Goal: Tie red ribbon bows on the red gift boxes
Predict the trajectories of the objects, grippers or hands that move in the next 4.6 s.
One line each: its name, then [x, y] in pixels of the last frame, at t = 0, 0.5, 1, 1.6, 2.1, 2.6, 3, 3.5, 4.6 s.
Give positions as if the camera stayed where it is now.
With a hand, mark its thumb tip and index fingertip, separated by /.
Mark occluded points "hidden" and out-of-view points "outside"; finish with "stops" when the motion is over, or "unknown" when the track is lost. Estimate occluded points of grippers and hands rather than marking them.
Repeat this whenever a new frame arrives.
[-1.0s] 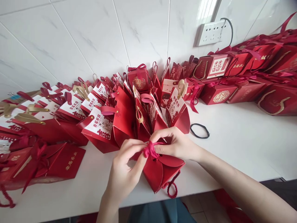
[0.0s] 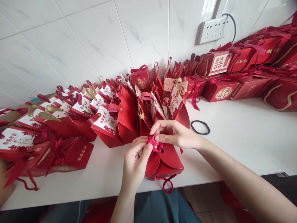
red petal-top gift box: [162, 161] [163, 160] [162, 161] [162, 161] [163, 161] [164, 164] [167, 166] [167, 165] [171, 166]
red satin ribbon: [155, 144] [156, 144] [156, 147] [153, 149] [155, 156] [160, 157] [164, 161] [168, 160] [168, 161]
left hand: [150, 143]/[156, 146] [152, 142]/[151, 150] [151, 142]/[149, 152] [148, 143]/[147, 153] [147, 157]/[145, 166] [146, 157]/[146, 164] [146, 157]/[146, 167] [146, 159]/[147, 169] [149, 165]/[152, 165]
right hand: [153, 140]/[152, 138] [151, 140]/[155, 139] [163, 141]/[162, 148] [158, 152]/[158, 154] [165, 152]/[161, 157] [177, 158]/[177, 166] [186, 169]/[189, 175] [160, 141]/[164, 148] [157, 145]/[160, 147]

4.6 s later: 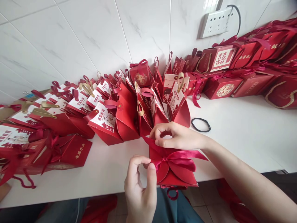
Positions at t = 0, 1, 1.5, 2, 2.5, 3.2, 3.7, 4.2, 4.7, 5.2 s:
red satin ribbon: [168, 159] [173, 157] [174, 157] [174, 155] [177, 157] [171, 158] [170, 158] [171, 159] [176, 156] [177, 159]
left hand: [149, 163]/[151, 163] [153, 166]/[169, 159] [153, 166]/[172, 157] [156, 165]/[172, 155] [156, 165]/[172, 154] [151, 160]/[144, 175] [150, 160]/[145, 174] [145, 162]/[138, 180] [167, 161]/[174, 158] [167, 164]/[178, 162]
right hand: [157, 143]/[159, 145] [182, 141]/[182, 144] [174, 126]/[168, 132] [183, 159]/[201, 174] [188, 154]/[203, 168] [190, 151]/[200, 164] [193, 152]/[206, 165] [189, 142]/[190, 151] [168, 132]/[178, 140] [169, 130]/[169, 134]

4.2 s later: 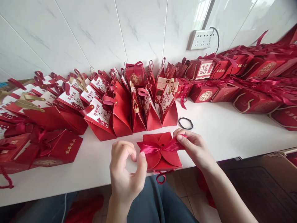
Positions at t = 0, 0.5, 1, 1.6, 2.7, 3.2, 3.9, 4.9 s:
left hand: [139, 152]/[134, 166] [158, 151]/[163, 148] [158, 153]/[166, 151] [158, 153]/[166, 148] [158, 154]/[165, 147] [159, 154]/[163, 147] [159, 153]/[163, 147] [142, 145]/[137, 162]
right hand: [176, 135]/[176, 143] [159, 127]/[167, 135] [160, 124]/[160, 129] [169, 128]/[169, 132] [148, 142]/[150, 148] [153, 133]/[156, 136] [179, 136]/[186, 152] [176, 142]/[184, 159]

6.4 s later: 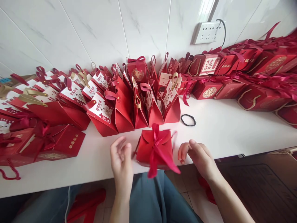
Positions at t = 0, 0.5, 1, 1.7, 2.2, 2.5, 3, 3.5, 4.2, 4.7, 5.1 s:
left hand: [128, 143]/[125, 138] [144, 156]/[148, 147] [143, 158]/[155, 150] [146, 150]/[155, 151] [147, 151]/[155, 152] [149, 151]/[157, 151] [149, 151]/[158, 151] [149, 151]/[157, 150] [142, 143]/[132, 164] [139, 150]/[130, 163] [138, 151]/[133, 165]
right hand: [186, 138]/[180, 157] [172, 168]/[174, 160] [152, 180]/[145, 170] [170, 182]/[157, 186] [188, 184]/[171, 175] [170, 135]/[174, 147] [188, 148]/[194, 163] [189, 131]/[196, 146] [151, 134]/[166, 144] [165, 139]/[170, 152] [168, 139]/[170, 151]

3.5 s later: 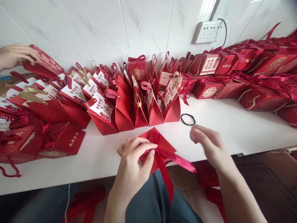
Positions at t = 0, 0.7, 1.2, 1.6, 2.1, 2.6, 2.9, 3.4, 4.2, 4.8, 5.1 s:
red satin ribbon: [159, 151] [154, 148] [155, 148] [155, 148] [154, 147] [154, 149] [153, 148] [155, 147] [150, 149] stops
left hand: [149, 149]/[158, 149] [143, 142]/[133, 162] [139, 149]/[131, 161] [138, 150]/[134, 163] [139, 148]/[137, 162] [136, 146]/[136, 153] [147, 149]/[148, 140] [149, 148]/[148, 139] [136, 151]/[138, 139] [140, 145]/[142, 147] [138, 147]/[141, 145]
right hand: [189, 130]/[196, 145] [151, 133]/[167, 142] [165, 138]/[171, 150] [168, 138]/[171, 150] [158, 166]/[145, 151] [158, 165]/[155, 169] [160, 167]/[154, 171] [158, 184]/[153, 191] [158, 159]/[151, 153] stops

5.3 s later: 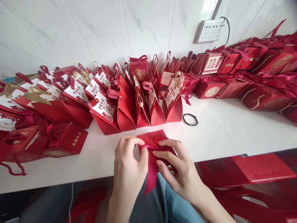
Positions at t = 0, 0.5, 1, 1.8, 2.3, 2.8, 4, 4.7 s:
left hand: [141, 146]/[143, 146] [141, 153]/[141, 148] [142, 144]/[135, 160] [142, 144]/[141, 153] [144, 140]/[137, 156] [141, 143]/[142, 154] [135, 145]/[136, 159] [138, 144]/[137, 159]
right hand: [160, 159]/[153, 154] [161, 159]/[153, 154] [161, 159]/[154, 155] [160, 160]/[153, 156] [161, 161]/[153, 157] [187, 139]/[181, 144] [173, 136]/[175, 151] [161, 153]/[152, 156]

